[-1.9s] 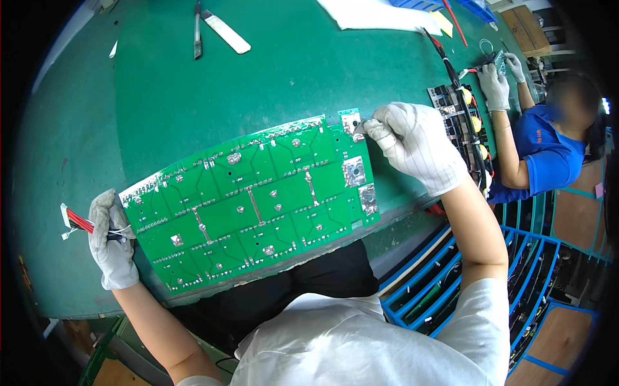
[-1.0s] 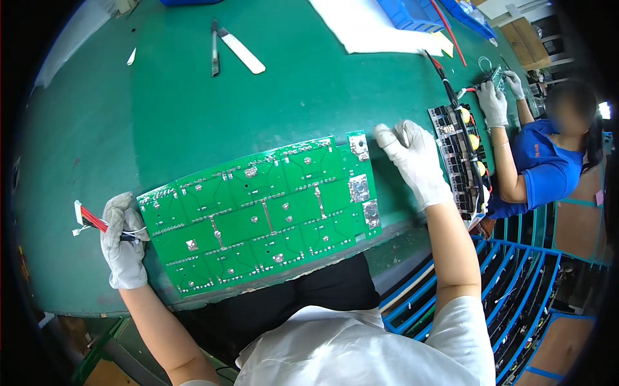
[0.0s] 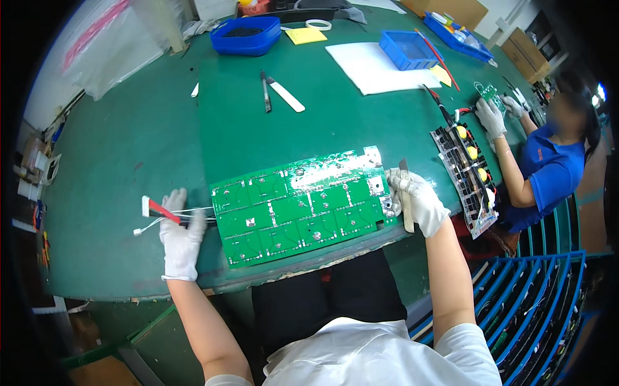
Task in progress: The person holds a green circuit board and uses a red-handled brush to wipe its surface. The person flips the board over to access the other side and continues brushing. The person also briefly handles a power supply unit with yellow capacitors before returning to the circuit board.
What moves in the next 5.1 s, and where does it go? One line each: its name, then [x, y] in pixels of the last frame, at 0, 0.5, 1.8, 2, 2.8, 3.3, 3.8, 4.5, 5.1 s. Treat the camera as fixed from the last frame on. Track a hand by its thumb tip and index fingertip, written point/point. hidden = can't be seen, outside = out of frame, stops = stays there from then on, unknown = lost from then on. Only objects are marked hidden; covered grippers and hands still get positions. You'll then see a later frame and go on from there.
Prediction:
large green circuit board with yellow coils and cable: [302, 207] [308, 220] [309, 225] [308, 222] [312, 217] stops
left hand: [203, 211]/[185, 194] [205, 234]/[213, 229] [210, 231]/[215, 226] [208, 228]/[216, 218] [207, 222]/[220, 212] [211, 225]/[215, 213] [206, 224]/[213, 212] [205, 223]/[208, 212] [204, 225]/[205, 214]
right hand: [394, 177]/[385, 180] [402, 188]/[390, 187] [404, 192]/[397, 187] [403, 181]/[393, 178] [405, 173]/[388, 169] [406, 176]/[389, 171] [402, 179]/[388, 170] [400, 177]/[385, 170] [399, 177]/[382, 170]

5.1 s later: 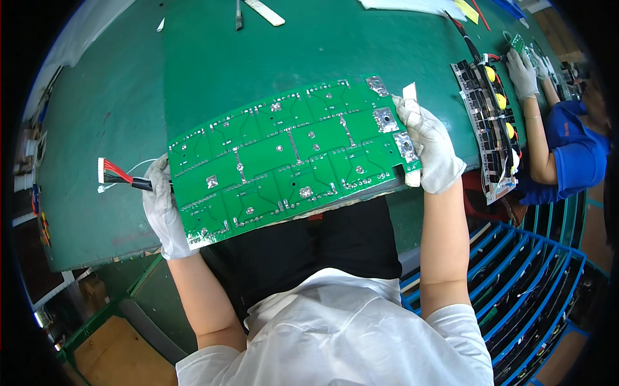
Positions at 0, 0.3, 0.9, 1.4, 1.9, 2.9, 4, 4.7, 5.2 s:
left hand: [159, 173]/[166, 157] [157, 172]/[167, 156] [157, 171]/[166, 156] [155, 171]/[166, 156] [155, 171]/[167, 156] [157, 167]/[168, 154] [164, 166]/[171, 151] [160, 164]/[176, 150] [164, 166]/[178, 149]

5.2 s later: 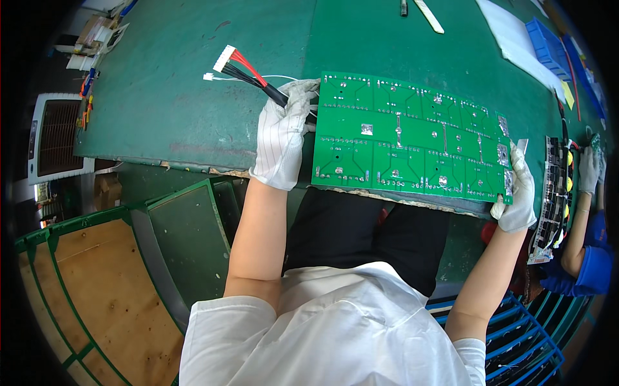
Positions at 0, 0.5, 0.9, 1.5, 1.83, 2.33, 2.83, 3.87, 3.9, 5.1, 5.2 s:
left hand: [304, 91]/[314, 84] [300, 88]/[314, 81] [302, 90]/[309, 80] [301, 93]/[306, 80] [300, 93]/[302, 81] [297, 89]/[300, 81] [298, 89]/[300, 82] [302, 91]/[309, 80] stops

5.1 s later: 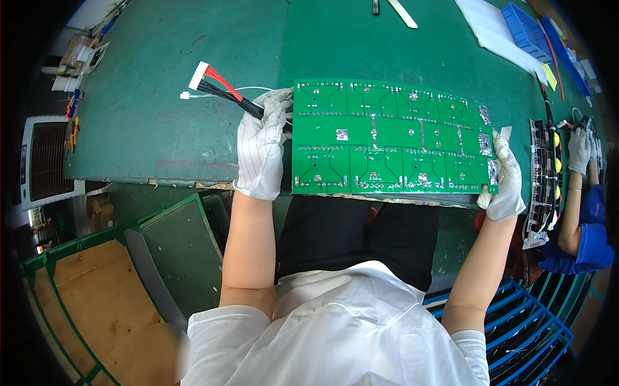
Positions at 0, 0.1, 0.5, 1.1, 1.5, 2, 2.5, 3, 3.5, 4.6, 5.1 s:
large green circuit board with yellow coils and cable: [397, 136] [395, 136] [394, 139] [391, 140] [389, 141] [386, 141] [384, 142] [381, 141] [384, 141] [390, 136] [394, 137]
left hand: [276, 100]/[288, 91] [277, 100]/[287, 91] [275, 102]/[284, 90] [279, 101]/[282, 90] [278, 104]/[281, 90] [273, 101]/[274, 90] [268, 101]/[273, 92] [267, 104]/[269, 92] [268, 100]/[270, 91] [266, 101]/[268, 91] [268, 100]/[275, 93]
right hand: [502, 141]/[486, 128] [502, 141]/[485, 128] [501, 141]/[486, 128] [500, 141]/[484, 129] [500, 143]/[487, 129] [500, 144]/[486, 128] [500, 144]/[487, 128] [499, 147]/[486, 130] [497, 141]/[482, 132] [495, 143]/[479, 135] [499, 143]/[481, 148]

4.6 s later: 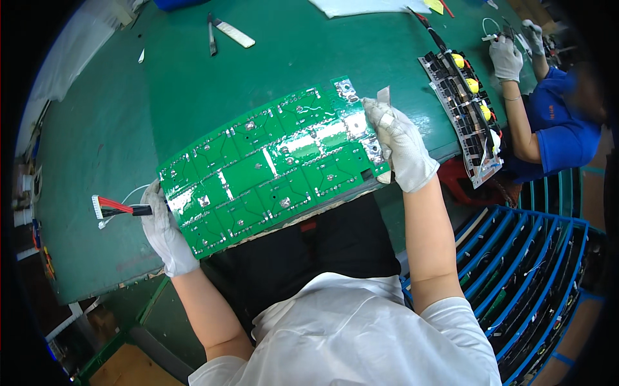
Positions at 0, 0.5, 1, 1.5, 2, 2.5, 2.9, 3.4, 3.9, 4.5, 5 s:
large green circuit board with yellow coils and cable: [267, 164] [268, 165] [284, 158] [300, 140] [273, 162] [264, 170] [266, 166] [266, 166] [266, 166] [262, 177] [266, 181]
scraper blade with white taped handle: [384, 134] [383, 135] [391, 135] [403, 125] [408, 131] [416, 149] [413, 153] [410, 146] [399, 172] [408, 162] [421, 177]
left hand: [153, 195]/[156, 180] [151, 196]/[161, 180] [161, 181]/[172, 170] [167, 200]/[156, 185] [178, 198]/[155, 185] [137, 241]/[140, 220] [169, 242]/[164, 230] [172, 256]/[167, 247] [198, 221]/[167, 198] [184, 231]/[175, 228] [164, 229]/[157, 232]
right hand: [374, 110]/[359, 109] [375, 108]/[361, 123] [380, 111]/[367, 103] [404, 91]/[399, 95] [401, 92]/[396, 94] [414, 106]/[410, 123] [406, 119]/[397, 133] [399, 126]/[387, 131] [392, 147]/[381, 149] [396, 157]/[390, 166] [406, 169]/[411, 160]

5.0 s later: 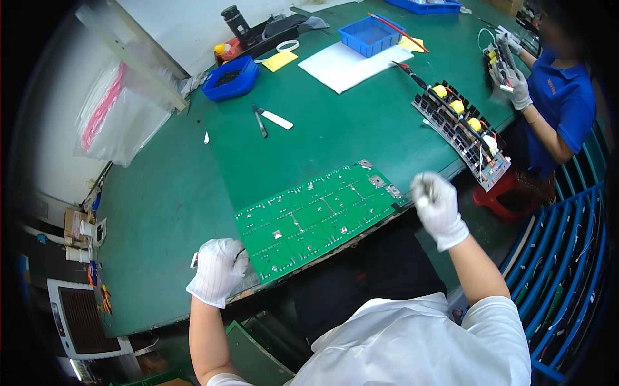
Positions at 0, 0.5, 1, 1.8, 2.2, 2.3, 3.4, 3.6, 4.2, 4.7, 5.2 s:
large green circuit board with yellow coils and cable: [317, 218] [323, 195] [291, 146] [269, 146] [258, 179] [255, 183] [249, 194] [249, 195] [250, 210] [266, 236] [265, 233]
scraper blade with white taped handle: [426, 193] [417, 168] [396, 157] [365, 142] [343, 158] [340, 156] [364, 143] [366, 142] [366, 141] [368, 139] [371, 145]
left hand: [244, 254]/[238, 257] [243, 233]/[229, 235] [229, 179]/[211, 184] [192, 124]/[165, 140] [181, 159]/[156, 168] [172, 167]/[148, 176] [174, 169]/[152, 179] [174, 171]/[153, 182] [167, 192]/[155, 206] [197, 259]/[202, 270] [285, 286]/[291, 279]
right hand: [412, 190]/[415, 183] [400, 170]/[415, 159] [355, 96]/[365, 101] [347, 127]/[345, 138] [328, 155]/[333, 168] [329, 155]/[332, 168] [346, 122]/[334, 131] [347, 122]/[335, 130] [347, 123]/[338, 131] [356, 119]/[340, 126] [361, 113]/[348, 125]

